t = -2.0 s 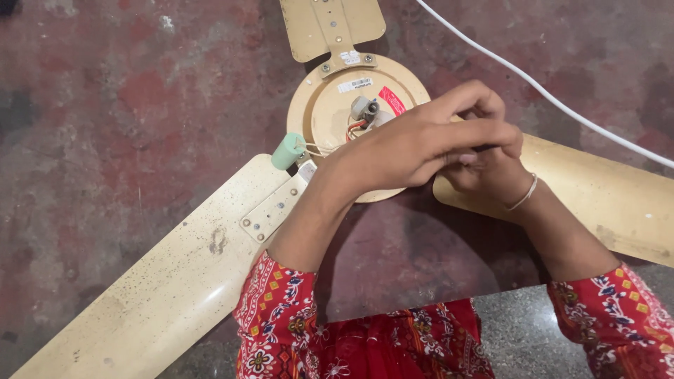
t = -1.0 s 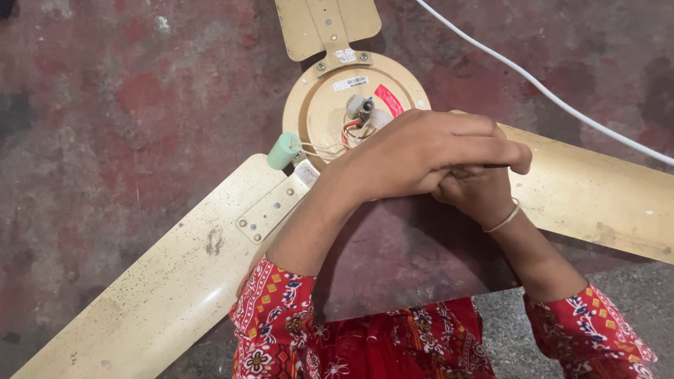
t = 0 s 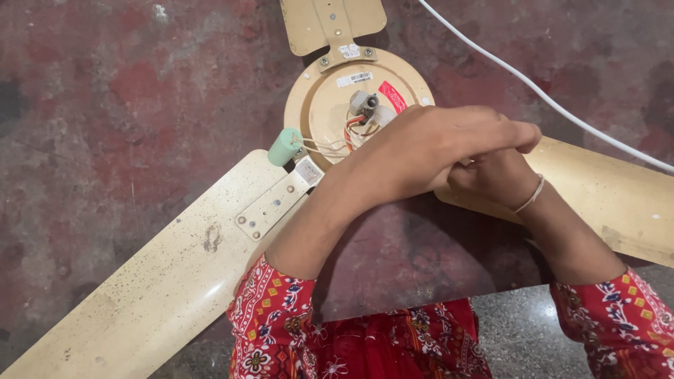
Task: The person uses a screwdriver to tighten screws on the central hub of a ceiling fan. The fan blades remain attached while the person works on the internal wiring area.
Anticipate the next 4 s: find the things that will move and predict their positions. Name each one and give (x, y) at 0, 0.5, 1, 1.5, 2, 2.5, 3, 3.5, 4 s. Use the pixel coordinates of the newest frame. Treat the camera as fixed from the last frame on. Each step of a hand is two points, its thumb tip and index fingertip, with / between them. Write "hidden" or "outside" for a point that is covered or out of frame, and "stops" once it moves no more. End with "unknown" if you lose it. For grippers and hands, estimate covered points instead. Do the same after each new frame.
left hand: (485, 160)/(530, 144) (473, 168)/(510, 129) (487, 156)/(532, 133) (478, 153)/(534, 136) (493, 141)/(544, 131) (499, 154)/(536, 134) (496, 162)/(525, 140) (474, 153)/(528, 144) (469, 165)/(523, 159)
right hand: (441, 161)/(440, 144) (437, 164)/(436, 163) (435, 163)/(440, 145) (430, 172)/(438, 148) (429, 164)/(434, 135) (427, 173)/(431, 135) (424, 179)/(425, 139) (424, 173)/(424, 149) (428, 172)/(431, 154)

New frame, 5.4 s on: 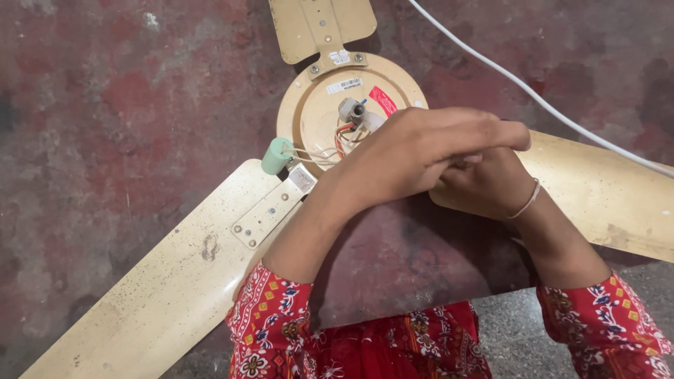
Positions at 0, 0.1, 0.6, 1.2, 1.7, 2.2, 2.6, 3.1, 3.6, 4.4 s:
black-handled screwdriver: hidden hidden hidden hidden (461, 130) (463, 134) (488, 130) (494, 115) (495, 119) (492, 152)
left hand: (470, 153)/(519, 140) (470, 160)/(521, 140) (478, 170)/(514, 145) (478, 162)/(515, 139) (464, 153)/(521, 122) (467, 153)/(515, 123) (469, 155)/(523, 129) (467, 144)/(521, 122) (468, 150)/(519, 131) (485, 171)/(516, 130)
right hand: (430, 171)/(432, 163) (432, 171)/(434, 160) (429, 164)/(427, 152) (437, 160)/(432, 151) (422, 170)/(427, 151) (425, 166)/(424, 145) (424, 167)/(430, 150) (422, 168)/(427, 154) (426, 170)/(433, 155) (416, 175)/(423, 146)

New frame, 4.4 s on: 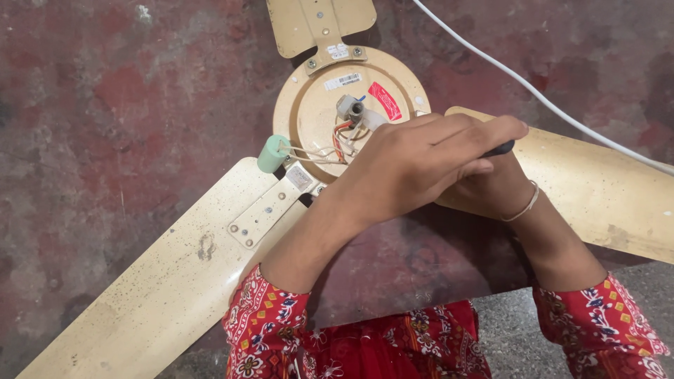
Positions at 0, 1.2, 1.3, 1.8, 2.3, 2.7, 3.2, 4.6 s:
black-handled screwdriver: (497, 148) hidden hidden (507, 164) (497, 144) (499, 155) (489, 134) hidden
left hand: (490, 168)/(523, 126) (480, 161)/(543, 141) (485, 156)/(543, 142) (482, 170)/(546, 144) (484, 154)/(524, 124) (474, 163)/(527, 139) (475, 159)/(524, 110) (469, 154)/(517, 130)
right hand: (418, 172)/(426, 142) (429, 173)/(435, 147) (428, 172)/(435, 140) (421, 178)/(442, 130) (425, 151)/(440, 128) (422, 161)/(438, 145) (427, 159)/(434, 149) (428, 169)/(438, 161)

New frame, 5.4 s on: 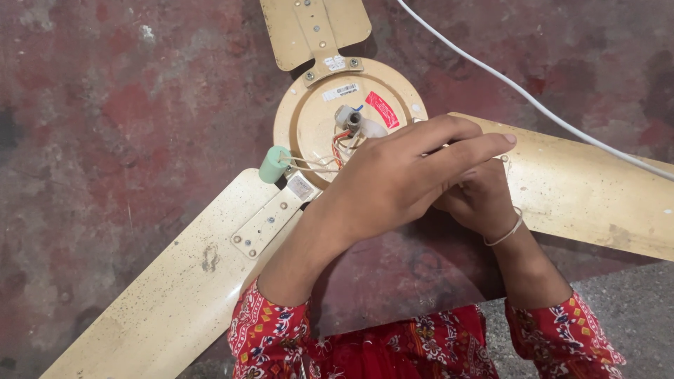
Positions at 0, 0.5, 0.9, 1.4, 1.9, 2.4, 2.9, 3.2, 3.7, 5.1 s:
black-handled screwdriver: hidden hidden (480, 166) (478, 158) (479, 158) (480, 159) (480, 154) (480, 151) (483, 153) (485, 159)
left hand: (462, 172)/(505, 145) (469, 172)/(508, 143) (478, 178)/(498, 149) (466, 160)/(488, 141) (461, 162)/(497, 142) (473, 170)/(482, 139) (468, 173)/(502, 156) (481, 177)/(484, 133) (478, 178)/(483, 134) (473, 170)/(495, 135)
right hand: (427, 187)/(428, 174) (425, 183)/(429, 173) (427, 184)/(432, 163) (429, 182)/(434, 167) (430, 171)/(432, 158) (423, 173)/(430, 157) (423, 172)/(430, 157) (426, 173)/(432, 156) (427, 174)/(437, 149) (420, 173)/(427, 155)

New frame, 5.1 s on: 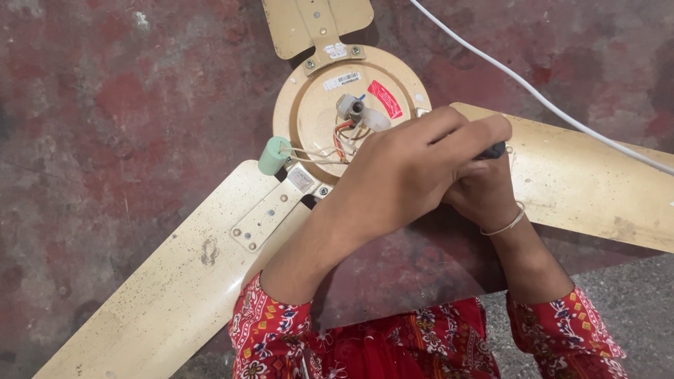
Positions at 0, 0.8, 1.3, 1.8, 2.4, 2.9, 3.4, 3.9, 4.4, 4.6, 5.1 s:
black-handled screwdriver: (490, 152) (483, 136) (483, 152) (363, 147) (364, 140) (361, 147) (357, 156) (359, 157) (364, 135) (355, 141) (360, 177)
left hand: (478, 163)/(502, 126) (483, 168)/(473, 119) (459, 165)/(464, 112) (376, 171)/(373, 122) (368, 161)/(363, 128) (354, 155)/(372, 129) (345, 165)/(360, 145) (323, 165)/(382, 142) (369, 158)/(375, 117) (375, 169)/(364, 119) (367, 197)/(370, 163)
right hand: (422, 166)/(430, 147) (445, 165)/(445, 163) (440, 161)/(441, 152) (360, 179)/(361, 169) (362, 168)/(363, 167) (350, 174)/(350, 160) (343, 172)/(345, 155) (335, 179)/(340, 150) (351, 173)/(356, 165) (352, 178)/(353, 171) (354, 191)/(352, 180)

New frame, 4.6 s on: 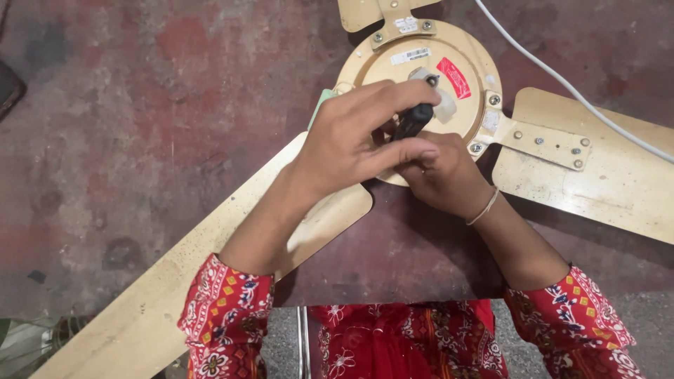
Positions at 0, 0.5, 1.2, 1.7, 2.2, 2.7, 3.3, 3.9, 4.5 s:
black-handled screwdriver: (411, 123) (410, 162) (412, 154) (426, 169) (421, 161) (414, 152) (405, 140) (428, 138) (420, 135)
left hand: (431, 154)/(430, 99) (417, 182)/(429, 146) (383, 155)/(437, 135) (429, 192)/(412, 158) (422, 172)/(406, 149) (402, 180)/(429, 161) (422, 154)/(428, 114) (446, 138)/(430, 86) (435, 141)/(429, 99)
right hand: (398, 163)/(400, 155) (399, 176)/(399, 164) (387, 169)/(398, 155) (396, 185)/(401, 160) (398, 172)/(404, 161) (396, 179)/(399, 160) (475, 133)/(485, 127) (460, 154)/(471, 153) (450, 157)/(469, 155)

